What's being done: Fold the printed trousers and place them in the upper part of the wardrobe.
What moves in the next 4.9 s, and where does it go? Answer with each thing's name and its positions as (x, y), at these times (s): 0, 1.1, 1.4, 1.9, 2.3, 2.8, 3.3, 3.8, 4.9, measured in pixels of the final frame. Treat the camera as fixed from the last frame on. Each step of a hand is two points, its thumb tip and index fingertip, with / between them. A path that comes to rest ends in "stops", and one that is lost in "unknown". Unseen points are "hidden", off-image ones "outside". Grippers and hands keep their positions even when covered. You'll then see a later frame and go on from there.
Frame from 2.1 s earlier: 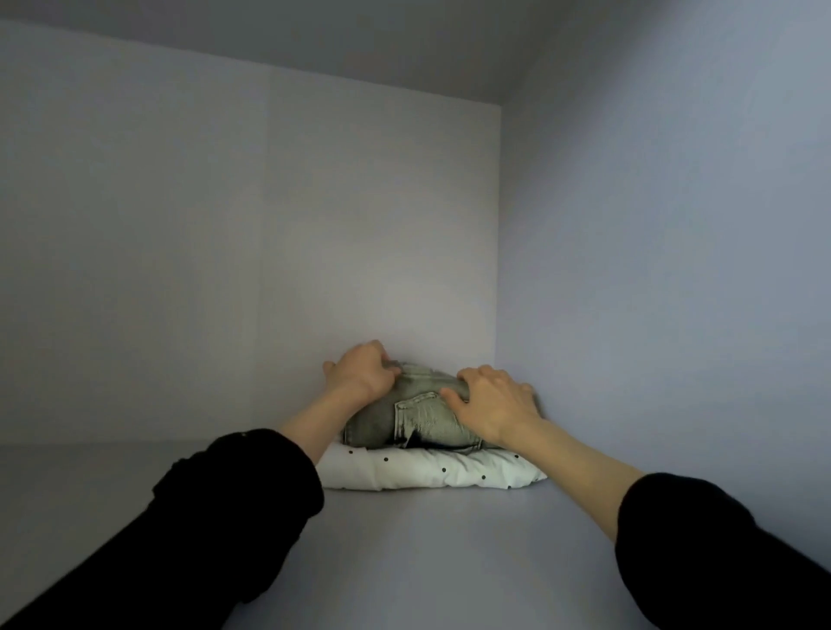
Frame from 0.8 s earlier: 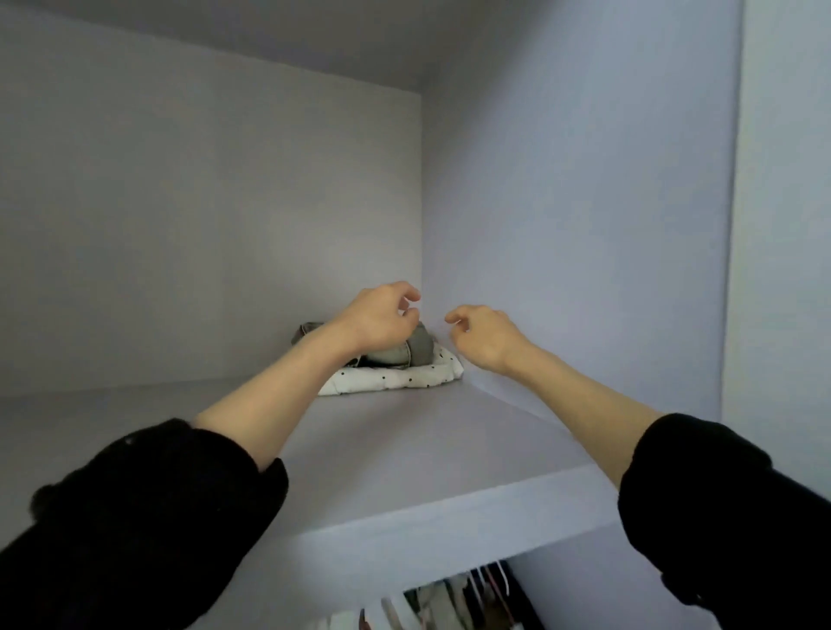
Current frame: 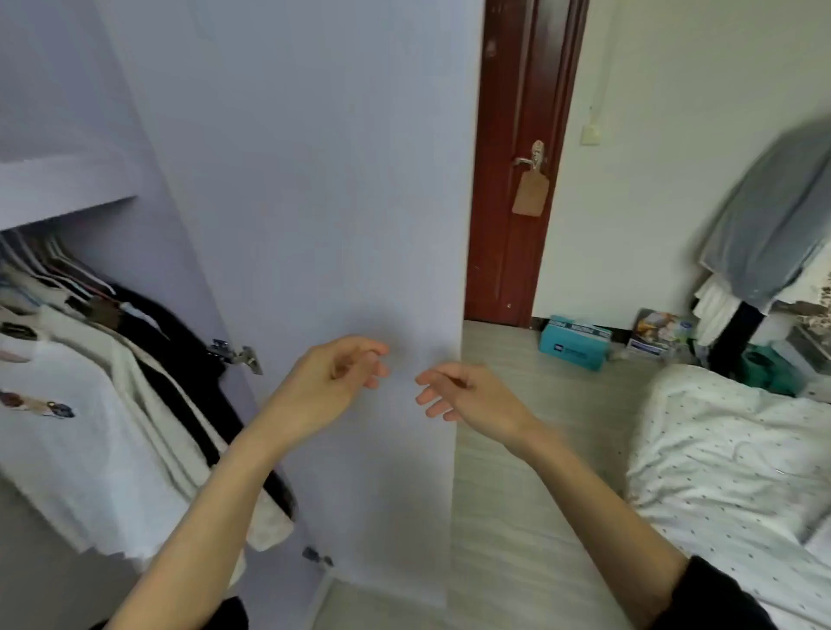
left hand: (371, 354)/(390, 355) outside outside outside outside outside outside outside outside
right hand: (426, 373)/(410, 382) outside outside outside outside unknown

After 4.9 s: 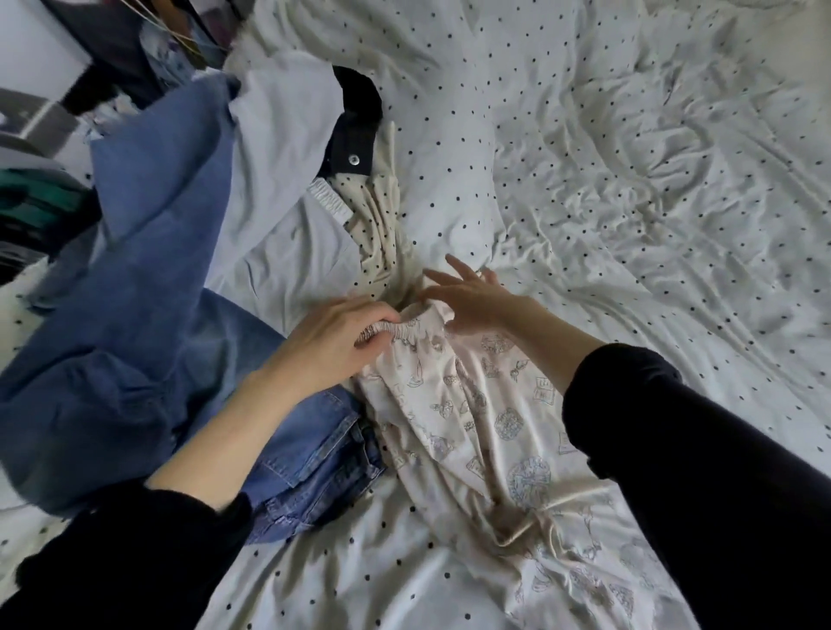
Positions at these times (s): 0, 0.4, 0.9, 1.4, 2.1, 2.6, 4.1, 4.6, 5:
cream printed trousers: (506, 468) (512, 464) (792, 476) outside outside hidden outside (590, 628) outside
left hand: (391, 331)/(397, 318) (370, 309)/(329, 314) unknown
right hand: (454, 319)/(413, 290) (510, 231)/(509, 228) unknown

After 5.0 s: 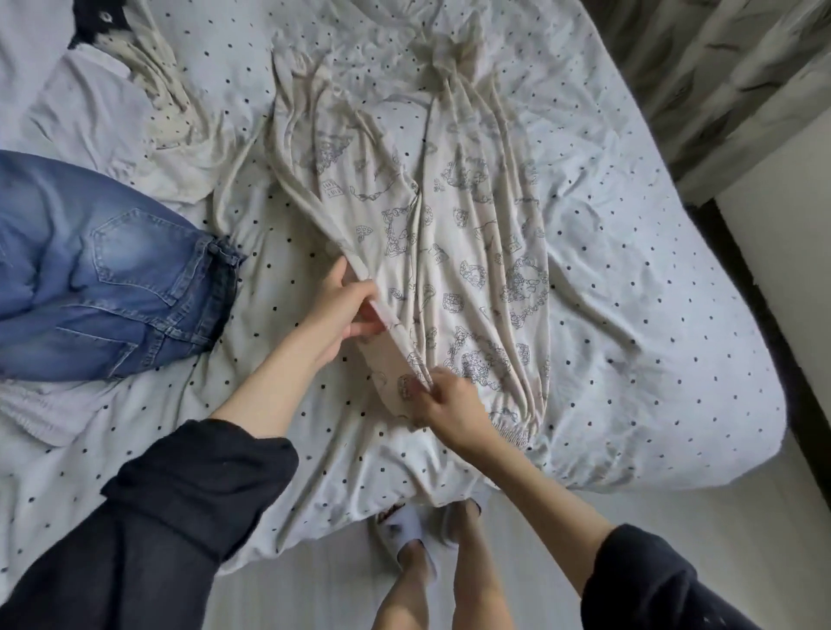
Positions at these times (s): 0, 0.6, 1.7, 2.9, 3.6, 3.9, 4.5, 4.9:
cream printed trousers: (428, 247) (481, 231) (460, 213) (449, 161) (476, 163) (481, 155) (478, 152) (475, 145)
left hand: (374, 297)/(378, 268) (540, 257)/(529, 239) (365, 83)/(369, 98) (411, 77)/(406, 97) (435, 62)/(434, 68) (471, 71)/(455, 83) (429, 65)/(430, 67) (402, 42)/(407, 45)
right hand: (403, 375)/(421, 410) (528, 395)/(553, 399) (449, 100)/(449, 119) (468, 69)/(473, 71) (582, 103)/(578, 106) (527, 55)/(532, 55) (509, 46)/(517, 69) (493, 11)/(490, 7)

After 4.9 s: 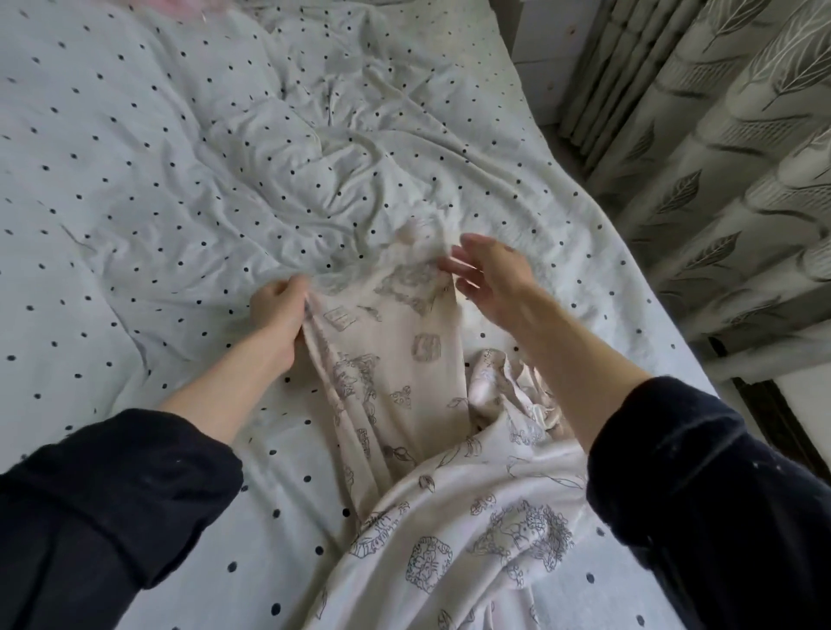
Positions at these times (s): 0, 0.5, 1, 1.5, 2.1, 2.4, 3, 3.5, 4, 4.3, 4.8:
cream printed trousers: (435, 507) (438, 504) (442, 522) (447, 535) (453, 498) (398, 474) outside outside outside outside outside
left hand: (306, 288)/(314, 294) (310, 283)/(316, 280) (377, 329)/(386, 327) (454, 372)/(456, 374) (464, 316)/(469, 318) (365, 268)/(344, 228) (330, 487)/(323, 477) outside outside outside outside
right hand: (460, 249)/(456, 246) (440, 301)/(441, 308) (563, 323)/(562, 308) (625, 339)/(633, 352) (615, 258)/(616, 244) (491, 235)/(497, 237) (487, 553)/(483, 586) outside outside outside outside

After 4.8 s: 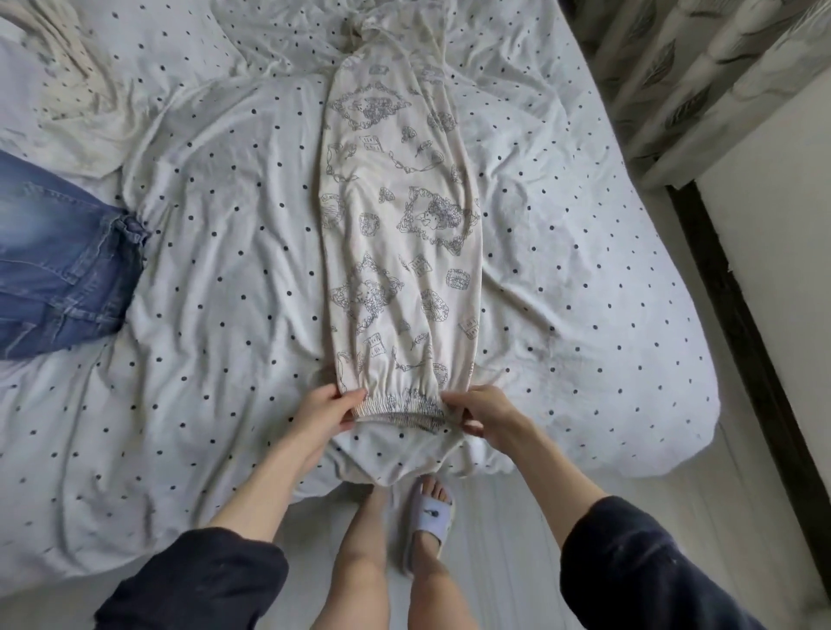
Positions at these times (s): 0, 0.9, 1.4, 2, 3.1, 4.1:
cream printed trousers: (400, 227) (402, 154) (401, 157) (406, 163) (418, 146) (454, 216)
left hand: (365, 393)/(368, 393) (366, 281)/(361, 285) (349, 242)/(344, 246) (365, 257)/(343, 279) (370, 215)/(364, 221) (384, 263)/(398, 270)
right hand: (437, 397)/(448, 404) (477, 263)/(492, 275) (485, 229)/(488, 239) (486, 267)/(495, 264) (482, 199)/(484, 221) (540, 272)/(559, 271)

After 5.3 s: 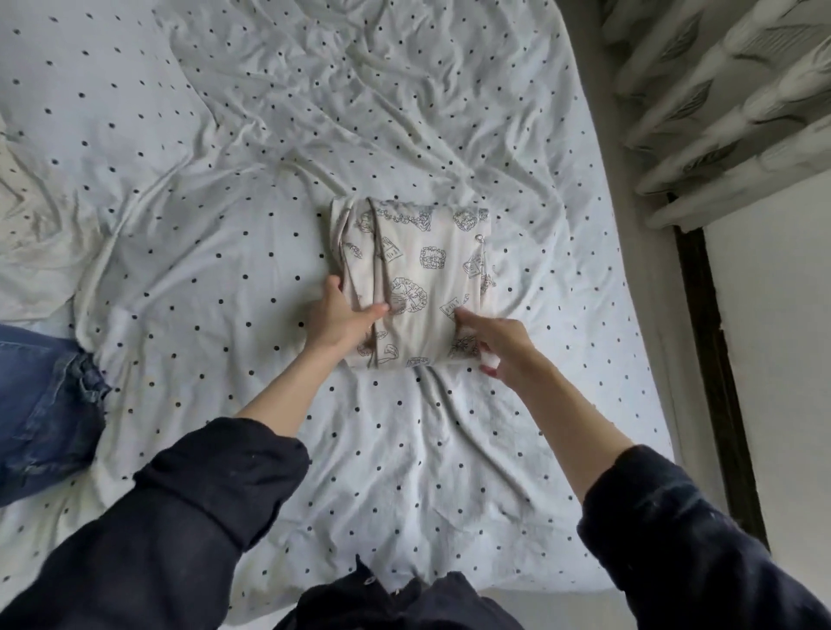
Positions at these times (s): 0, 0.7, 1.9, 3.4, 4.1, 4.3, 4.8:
cream printed trousers: (413, 282) (436, 316) (566, 482) hidden hidden hidden hidden
left hand: (387, 305)/(345, 285) (406, 250)/(376, 233) (500, 406)/(508, 397) unknown
right hand: (456, 314)/(465, 328) (497, 351)/(495, 370) (647, 528)/(687, 555) unknown

